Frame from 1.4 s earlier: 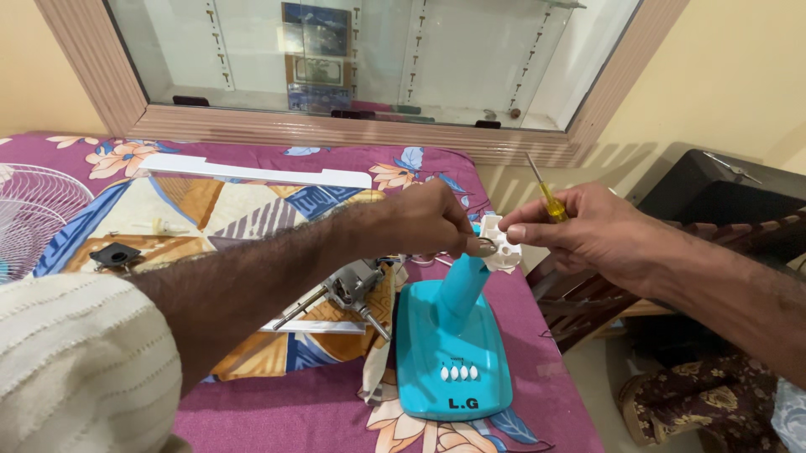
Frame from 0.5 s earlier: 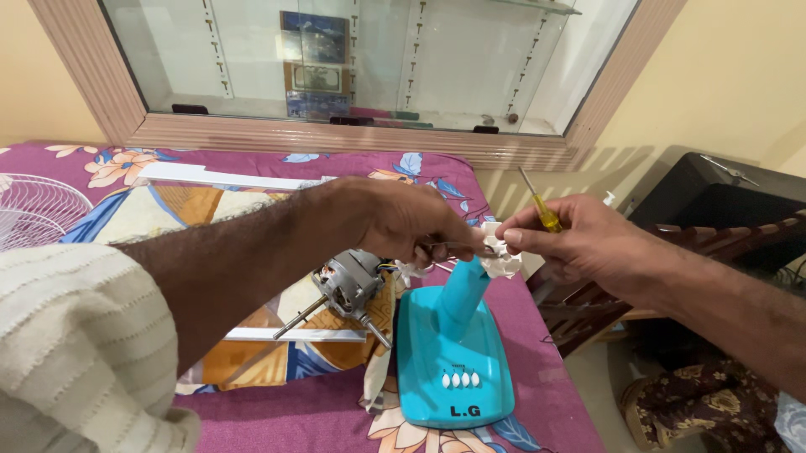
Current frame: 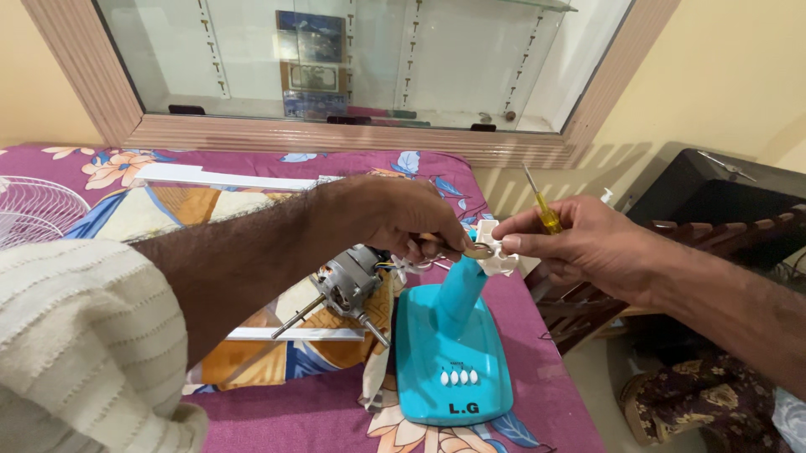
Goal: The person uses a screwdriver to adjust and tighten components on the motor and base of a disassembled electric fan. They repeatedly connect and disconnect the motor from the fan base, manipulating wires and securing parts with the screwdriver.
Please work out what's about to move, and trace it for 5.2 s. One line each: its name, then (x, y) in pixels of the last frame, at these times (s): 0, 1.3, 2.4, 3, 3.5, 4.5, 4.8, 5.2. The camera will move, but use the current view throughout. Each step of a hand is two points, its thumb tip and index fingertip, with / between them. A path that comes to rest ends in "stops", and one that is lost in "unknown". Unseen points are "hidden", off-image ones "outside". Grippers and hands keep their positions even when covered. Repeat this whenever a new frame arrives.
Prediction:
yellow-handled tester screwdriver: (545, 211) (529, 220) (566, 170) (576, 135) (562, 173) (535, 217) (529, 221) (522, 227)
flat metal link strip: (477, 252) (486, 256) (511, 193) (507, 160) (496, 202) (485, 253) stops
left hand: (467, 247)/(454, 246) (473, 254)/(452, 253) (489, 184)/(486, 191) (476, 160)/(476, 178) (477, 205)/(472, 199) (462, 251)/(468, 246) (467, 250)/(470, 247) (473, 254)/(470, 251)
right hand: (506, 237)/(501, 242) (496, 253)/(499, 249) (528, 182)/(521, 191) (529, 150)/(514, 159) (524, 198)/(516, 206) (503, 247)/(502, 249) (502, 250)/(499, 247) (510, 249)/(497, 245)

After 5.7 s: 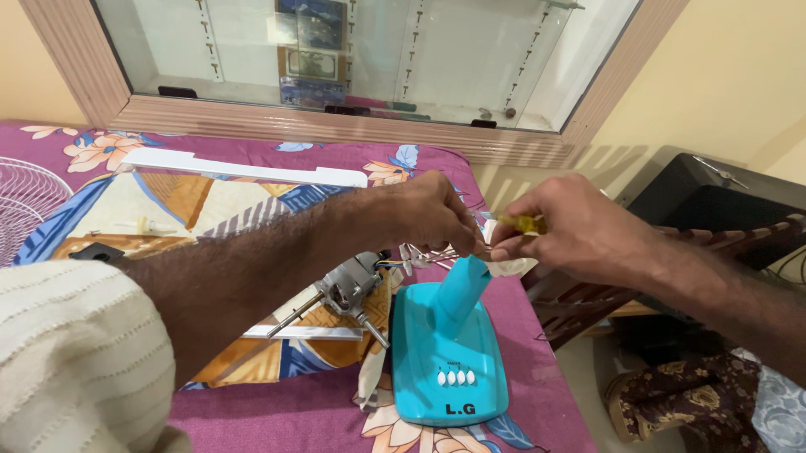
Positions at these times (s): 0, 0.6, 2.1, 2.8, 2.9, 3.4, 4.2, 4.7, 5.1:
yellow-handled tester screwdriver: (514, 221) (514, 240) (518, 247) (526, 245) (515, 251) (545, 225) (574, 219) (572, 215) (539, 227)
right hand: (492, 253)/(495, 244) (503, 261)/(502, 241) (505, 263)/(506, 248) (507, 259)/(506, 247) (507, 265)/(501, 248) (527, 242)/(530, 241) (538, 234)/(546, 232) (533, 237)/(545, 226) (525, 228)/(560, 227)

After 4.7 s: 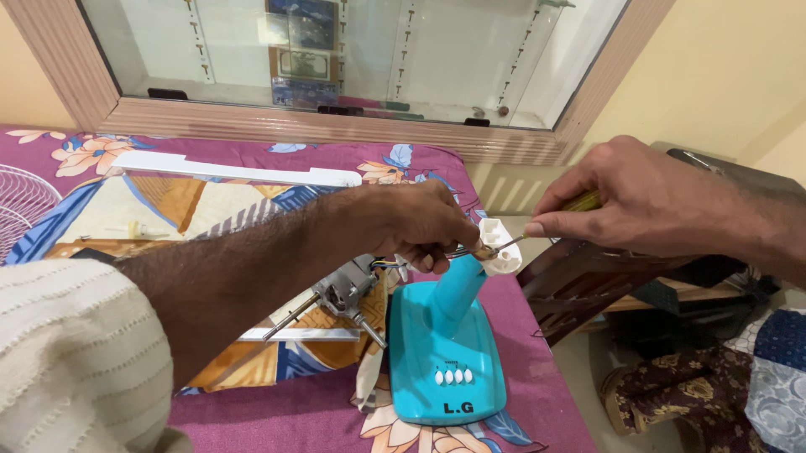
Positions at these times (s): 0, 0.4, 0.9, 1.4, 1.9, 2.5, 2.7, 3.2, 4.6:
yellow-handled tester screwdriver: (567, 211) (535, 224) (510, 234) (511, 234) (521, 207) (530, 213) (516, 214) (527, 207) (509, 238)
right hand: (529, 234)/(540, 223) (520, 225)/(555, 223) (518, 236)/(546, 214) (527, 231)/(554, 214) (520, 230)/(516, 204) (527, 243)/(548, 217) (524, 225)/(520, 203) (522, 240)/(531, 210) (532, 234)/(558, 217)

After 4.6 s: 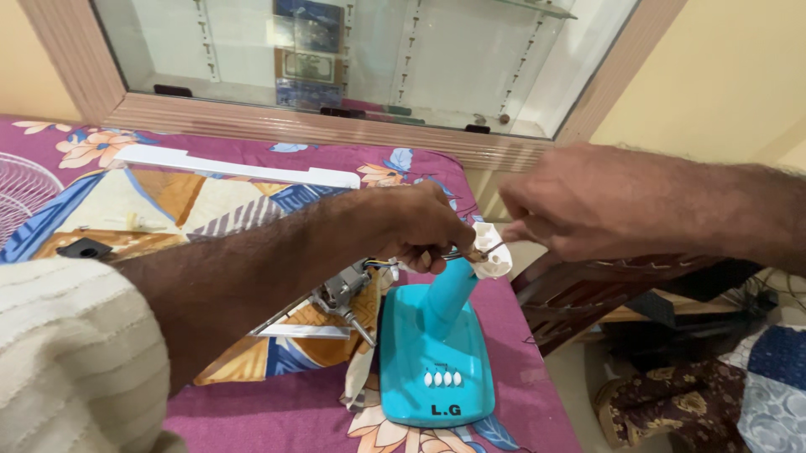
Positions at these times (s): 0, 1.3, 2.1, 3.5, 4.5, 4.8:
yellow-handled tester screwdriver: (501, 243) (506, 238) (504, 236) (543, 208) (498, 242) (503, 231)
left hand: (472, 248)/(456, 256) (473, 251)/(458, 255) (472, 248)/(458, 253) (471, 250)/(449, 248) (477, 256)/(450, 257) (467, 253)/(442, 247)
right hand: (524, 239)/(551, 224) (524, 242)/(546, 228) (514, 242)/(522, 222) (517, 240)/(520, 222) (512, 243)/(548, 224) (505, 255)/(511, 225)

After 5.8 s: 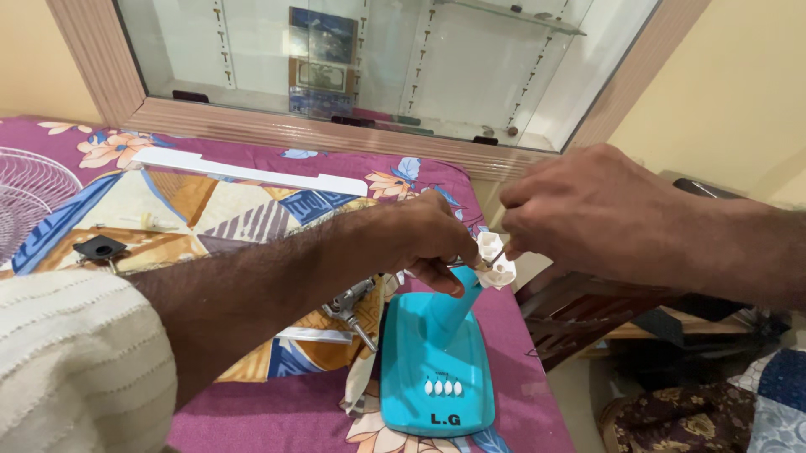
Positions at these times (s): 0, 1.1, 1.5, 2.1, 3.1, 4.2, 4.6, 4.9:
yellow-handled tester screwdriver: (504, 250) (554, 231) (526, 238) (516, 251) (421, 209) (398, 187) (375, 229) (378, 244)
turquoise fan base with neck: (440, 349) (440, 349) (443, 347) (441, 348) (496, 314) (464, 289) (470, 315) (486, 337)
grey metal fan motor: (349, 298) (349, 298) (349, 298) (351, 276) (220, 273) (211, 273) (193, 273) (223, 261)
flat metal link strip: (480, 266) (448, 255) (437, 256) (428, 261) (362, 251) (323, 239) (315, 270) (309, 293)
left hand: (478, 260)/(460, 259) (425, 236)/(404, 249) (406, 236)/(400, 258) (362, 308)/(314, 266) (261, 299)/(284, 271) (260, 315)/(284, 260) (271, 300)/(289, 256) (281, 261)/(218, 266)
right hand: (523, 255)/(517, 233) (530, 275)/(549, 265) (484, 297)/(488, 250) (465, 303)/(482, 261) (425, 276)/(435, 233) (393, 264)/(418, 199) (385, 296)/(394, 231) (395, 313)/(401, 249)

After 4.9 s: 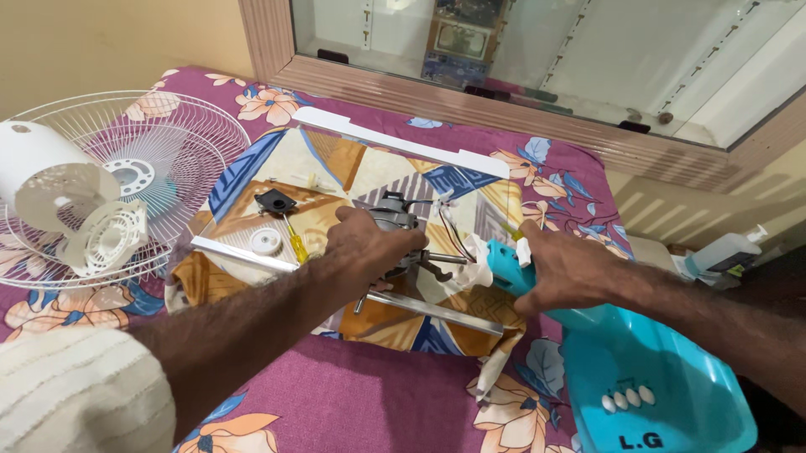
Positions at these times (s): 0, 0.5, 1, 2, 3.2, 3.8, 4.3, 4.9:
yellow-handled tester screwdriver: (514, 233) (510, 233) (515, 225) (522, 216) (490, 198) (480, 212) (474, 218) (488, 211)
turquoise fan base with neck: (632, 356) (628, 342) (626, 340) (638, 350) (646, 315) (619, 313) (598, 329) (596, 327)
grey metal fan motor: (394, 234) (391, 238) (390, 223) (397, 197) (390, 201) (390, 235) (387, 235) (382, 238)
left hand: (423, 237)/(358, 231) (419, 251)/(344, 227) (420, 238)/(337, 210) (436, 209)/(345, 175) (434, 203)/(337, 191) (407, 223)/(357, 226) (404, 225)/(364, 236) (397, 216)/(411, 211)
right hand: (525, 309)/(535, 242) (526, 309)/(528, 241) (521, 301)/(529, 231) (525, 293)/(530, 243) (514, 272)/(506, 213) (502, 283)/(495, 217) (491, 292)/(494, 224) (483, 284)/(496, 229)

